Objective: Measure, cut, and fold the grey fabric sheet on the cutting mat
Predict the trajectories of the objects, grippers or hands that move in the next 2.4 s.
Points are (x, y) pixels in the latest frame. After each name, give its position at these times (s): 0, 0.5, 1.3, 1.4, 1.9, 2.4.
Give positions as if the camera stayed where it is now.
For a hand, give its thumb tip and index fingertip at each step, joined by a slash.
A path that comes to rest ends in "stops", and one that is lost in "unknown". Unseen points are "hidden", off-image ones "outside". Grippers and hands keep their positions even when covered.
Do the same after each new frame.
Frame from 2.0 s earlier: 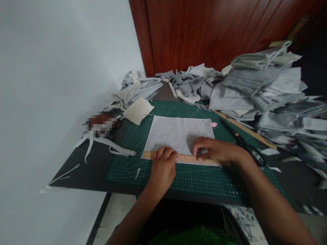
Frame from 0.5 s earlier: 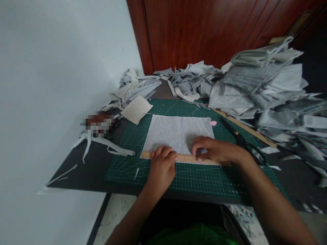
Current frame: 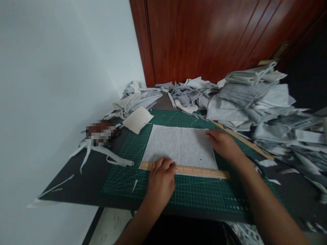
pink tailor's chalk: (213, 135) (214, 135) (179, 170) (178, 171) (176, 170) (175, 170)
left hand: (171, 170)/(178, 167) (172, 170)/(178, 167) (172, 173)/(176, 176) (171, 172)/(175, 177) (163, 138)/(163, 128) (159, 136)/(157, 128)
right hand: (206, 138)/(203, 139) (214, 132)/(212, 134) (177, 173)/(179, 174) (177, 173)/(179, 174) stops

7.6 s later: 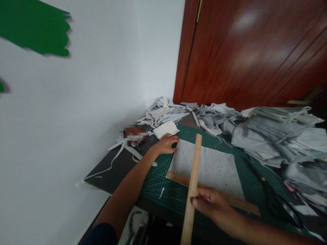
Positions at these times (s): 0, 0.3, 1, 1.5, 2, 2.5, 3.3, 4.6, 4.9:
wooden ruler: (194, 180) (184, 147) (181, 145) (180, 145) (180, 147) stops
right hand: (191, 202)/(186, 209) (180, 150)/(182, 154) (178, 148)/(180, 146) (177, 150)/(178, 146) (178, 151)/(179, 149) (178, 153)/(178, 149) stops

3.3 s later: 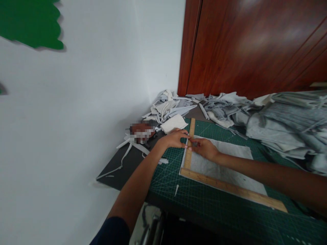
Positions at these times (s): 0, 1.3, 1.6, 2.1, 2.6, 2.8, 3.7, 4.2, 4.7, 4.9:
pink tailor's chalk: hidden hidden hidden hidden hidden hidden (198, 147) (192, 138) (187, 135) (186, 134)
left hand: (186, 148)/(190, 140) (186, 148)/(190, 140) (186, 148)/(190, 140) (187, 145)/(190, 142) (189, 147)/(190, 141) (189, 147)/(190, 141) (190, 148)/(190, 138) (189, 148)/(186, 133) stops
right hand: (189, 148)/(188, 142) (189, 148)/(189, 142) (190, 148)/(189, 142) (189, 148)/(188, 143) (189, 148)/(189, 144) (189, 148)/(189, 144) (194, 150)/(192, 146) (191, 138)/(191, 140) (185, 136)/(186, 137) (184, 136)/(182, 133)

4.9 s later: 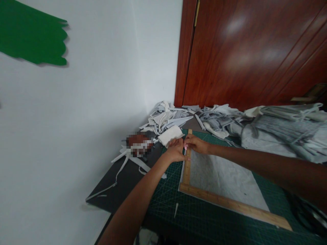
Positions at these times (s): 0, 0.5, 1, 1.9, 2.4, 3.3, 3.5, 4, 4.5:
pink tailor's chalk: (185, 146) (186, 152) (186, 152) (186, 147) (187, 144) (185, 152) stops
right hand: (183, 148)/(181, 144) (186, 151)/(185, 152) (187, 150)/(183, 153) (186, 147)/(185, 150) (188, 144)/(184, 146) (189, 154)/(187, 152) (190, 157)/(187, 154) (185, 170)/(186, 149) (186, 172)/(182, 152)

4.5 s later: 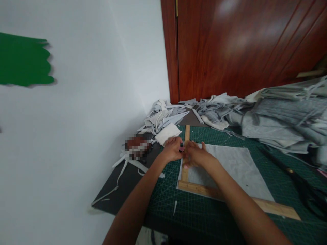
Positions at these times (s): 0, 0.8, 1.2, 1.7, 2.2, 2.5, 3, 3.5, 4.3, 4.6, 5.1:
pink tailor's chalk: (181, 149) (181, 148) (182, 144) (183, 146) (183, 147) (183, 151) (182, 157) (181, 165) (179, 179) (179, 177) (179, 176)
left hand: (185, 155)/(182, 145) (184, 151)/(182, 151) (183, 145)/(182, 144) (184, 145)/(185, 148) (184, 145)/(186, 147) (182, 145)/(184, 150) (182, 148)/(183, 154) (181, 163)/(183, 168) (181, 178)/(182, 184) (180, 175)/(182, 180) (180, 174)/(182, 180)

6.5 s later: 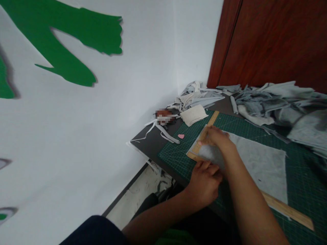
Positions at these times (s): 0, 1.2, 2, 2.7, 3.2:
left hand: (219, 182)/(220, 178) (221, 189)/(224, 180) (223, 190)/(225, 178) (225, 189)/(228, 176) (224, 191)/(232, 172)

